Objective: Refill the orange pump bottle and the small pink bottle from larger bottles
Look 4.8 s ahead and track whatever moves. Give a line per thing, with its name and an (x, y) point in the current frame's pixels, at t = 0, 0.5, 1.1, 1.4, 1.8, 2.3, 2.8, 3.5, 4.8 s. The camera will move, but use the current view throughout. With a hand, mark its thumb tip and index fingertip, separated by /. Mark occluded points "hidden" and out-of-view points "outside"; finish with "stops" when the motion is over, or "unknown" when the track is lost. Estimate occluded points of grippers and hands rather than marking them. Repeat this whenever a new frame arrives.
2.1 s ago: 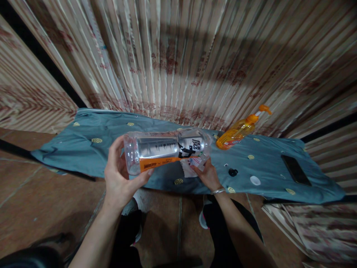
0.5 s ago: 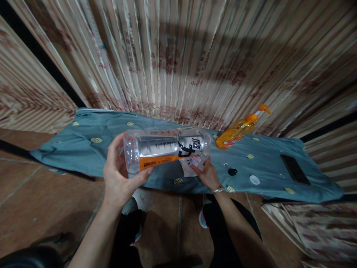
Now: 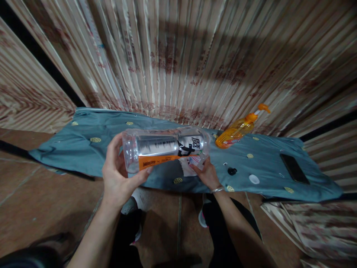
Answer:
left hand: (155, 164)/(129, 134) (155, 165)/(129, 134) (156, 164)/(129, 134) (155, 164)/(129, 133) (155, 164)/(129, 133) (155, 164)/(128, 132) (154, 165)/(127, 130) (152, 163)/(127, 132) (148, 159)/(122, 129)

